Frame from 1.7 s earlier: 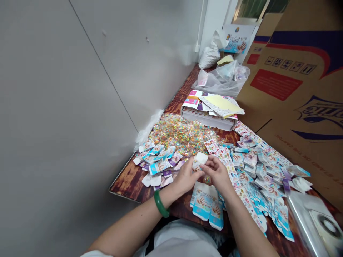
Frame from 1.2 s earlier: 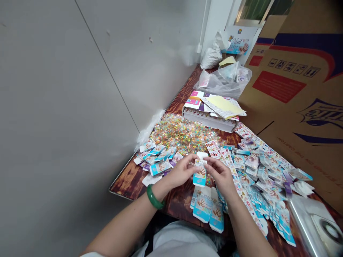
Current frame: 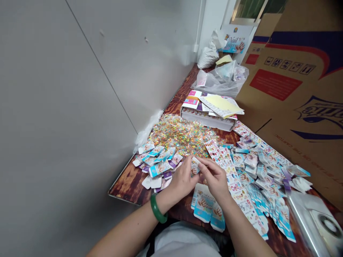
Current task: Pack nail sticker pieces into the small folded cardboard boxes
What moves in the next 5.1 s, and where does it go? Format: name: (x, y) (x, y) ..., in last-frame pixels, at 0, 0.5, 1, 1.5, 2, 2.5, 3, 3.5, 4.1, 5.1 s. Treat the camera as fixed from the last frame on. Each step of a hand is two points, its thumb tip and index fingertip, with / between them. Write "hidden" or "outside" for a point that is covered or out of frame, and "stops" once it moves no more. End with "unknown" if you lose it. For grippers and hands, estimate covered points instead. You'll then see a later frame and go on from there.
small blue and white cardboard box: (204, 203) (204, 203) (204, 203) (204, 188) (203, 176) (197, 173) (202, 166) (204, 171) (201, 167) (158, 151)
left hand: (197, 172)/(196, 158) (190, 169)/(191, 155) (168, 153)/(159, 138) (209, 201)/(202, 174) (206, 182)/(200, 167) (206, 179)/(199, 168) (199, 164)/(197, 152) (199, 168)/(198, 158) (195, 169)/(195, 157) (159, 149)/(151, 136)
right hand: (201, 165)/(196, 159) (198, 171)/(193, 159) (202, 191)/(198, 177) (202, 173)/(202, 173) (203, 173)/(202, 163) (202, 168)/(204, 169) (204, 162)/(207, 156) (200, 165)/(200, 164) (198, 160)/(197, 159) (206, 184)/(206, 182)

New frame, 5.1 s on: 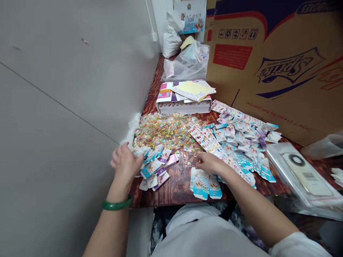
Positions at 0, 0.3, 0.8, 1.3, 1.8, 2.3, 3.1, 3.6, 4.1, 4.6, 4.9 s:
small blue and white cardboard box: (201, 185) (201, 185) (200, 179) (193, 170) (186, 157) (183, 153) (180, 152) (179, 154) (142, 152) hidden hidden
small blue and white cardboard box: hidden hidden hidden hidden (193, 185) (193, 185) (193, 185) (193, 185) (193, 185) (197, 183) (195, 176)
left hand: (141, 151)/(129, 142) (192, 173)/(185, 163) (202, 187)/(193, 168) (197, 178)/(188, 160) (192, 161)/(187, 152) (182, 152)/(176, 141) (184, 156)/(178, 142) (183, 157)/(179, 144) (148, 153)/(138, 142) (200, 190)/(193, 172) (195, 186)/(192, 171)
right hand: (197, 165)/(197, 164) (196, 169)/(194, 169) (197, 168)/(196, 169) (193, 163)/(191, 162) (186, 154)/(188, 155) (186, 146)/(187, 140) (182, 150)/(181, 143) (181, 147)/(179, 147) (195, 165)/(193, 164) (195, 168)/(193, 167) (193, 164)/(194, 167)

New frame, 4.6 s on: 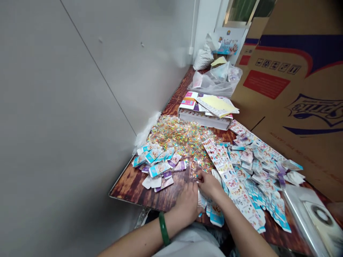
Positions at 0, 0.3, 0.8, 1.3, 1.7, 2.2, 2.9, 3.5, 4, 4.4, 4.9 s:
small blue and white cardboard box: (202, 200) (202, 192) (200, 182) (195, 160) (199, 167) (196, 166) (187, 165) (157, 156) stops
small blue and white cardboard box: hidden hidden hidden (198, 194) (198, 194) (198, 194) (198, 194) (198, 194) (197, 179) (192, 166) (189, 165)
left hand: (203, 209)/(199, 187) (199, 203)/(198, 185) (198, 190)/(200, 171) (202, 168)/(199, 159) (200, 167)/(197, 154) (203, 177)/(196, 155) (191, 169)/(189, 155) (201, 200)/(195, 179) (199, 189)/(198, 172) (196, 174)/(195, 165) (188, 166)/(188, 154)
right hand: (201, 183)/(199, 181) (201, 178)/(201, 182) (202, 176)/(202, 174) (201, 161)/(205, 152) (203, 161)/(203, 155) (199, 163)/(200, 156) (192, 165)/(188, 158) (203, 181)/(199, 178) (200, 177)/(198, 175) (194, 168)/(195, 168) (192, 160)/(195, 154)

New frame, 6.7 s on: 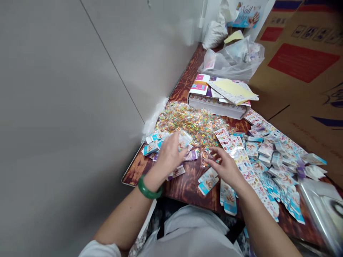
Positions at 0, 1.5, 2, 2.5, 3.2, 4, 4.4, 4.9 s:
small blue and white cardboard box: (208, 182) (201, 151) (205, 160) (203, 165) (202, 157) (203, 144) stops
small blue and white cardboard box: (230, 199) (230, 199) (230, 199) (230, 199) (230, 199) (230, 199) (228, 195) (221, 185)
left hand: (186, 147)/(182, 135) (205, 156)/(204, 144) (206, 157)/(205, 146) (208, 163)/(205, 150) (204, 162)/(204, 152) (215, 173)/(209, 162) (226, 192)/(223, 180) (224, 184)/(221, 172)
right hand: (207, 162)/(207, 153) (208, 154)/(211, 147) (211, 153)/(210, 148) (207, 156)/(209, 158) (207, 151)/(207, 153) (242, 162)/(238, 161) (241, 172)/(236, 170) (230, 176)/(226, 177)

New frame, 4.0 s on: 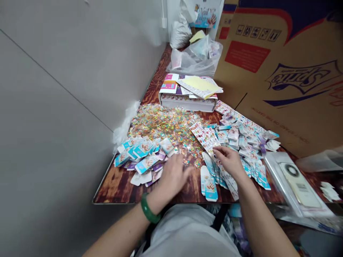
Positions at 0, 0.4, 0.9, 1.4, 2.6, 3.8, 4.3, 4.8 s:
small blue and white cardboard box: (211, 188) (208, 184) (198, 176) (197, 166) (184, 169) (181, 169) stops
small blue and white cardboard box: hidden hidden (206, 188) (206, 188) (206, 188) (207, 184) (195, 173) (186, 164)
left hand: (191, 166)/(185, 157) (206, 181)/(202, 170) (200, 174)/(197, 163) (195, 172)/(195, 159) (185, 174)/(183, 159) (205, 184)/(200, 171) (197, 179)/(192, 162) (189, 172)/(187, 158)
right hand: (214, 150)/(211, 150) (214, 159)/(211, 158) (203, 166)/(201, 168) (195, 164)/(195, 165) (186, 169)/(185, 164) (206, 162)/(204, 161) (198, 167)/(199, 168) (189, 167)/(188, 167)

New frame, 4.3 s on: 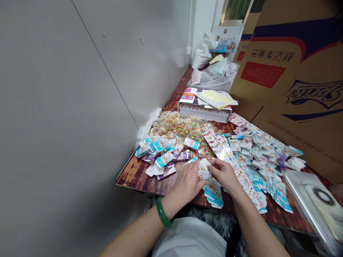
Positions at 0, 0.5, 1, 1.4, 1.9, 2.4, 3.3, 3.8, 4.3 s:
small blue and white cardboard box: (203, 171) (196, 161) (195, 165) (194, 163) (193, 164) (185, 164) (170, 164) stops
small blue and white cardboard box: (213, 192) (213, 192) (213, 192) (213, 192) (213, 192) (213, 192) (204, 170) (200, 160) (197, 170)
left hand: (205, 178)/(201, 161) (197, 168)/(197, 156) (193, 165)/(194, 154) (197, 172)/(193, 154) (192, 171)/(193, 155) (182, 160)/(176, 145) (204, 178)/(201, 161) (201, 167)/(200, 159) (199, 169)/(199, 156)
right hand: (207, 166)/(208, 167) (198, 162)/(198, 163) (199, 161)/(200, 156) (197, 161)/(197, 154) (195, 158)/(196, 160) (220, 152)/(217, 151) (206, 166)/(206, 168) (203, 161)/(207, 156) (201, 162)/(203, 164)

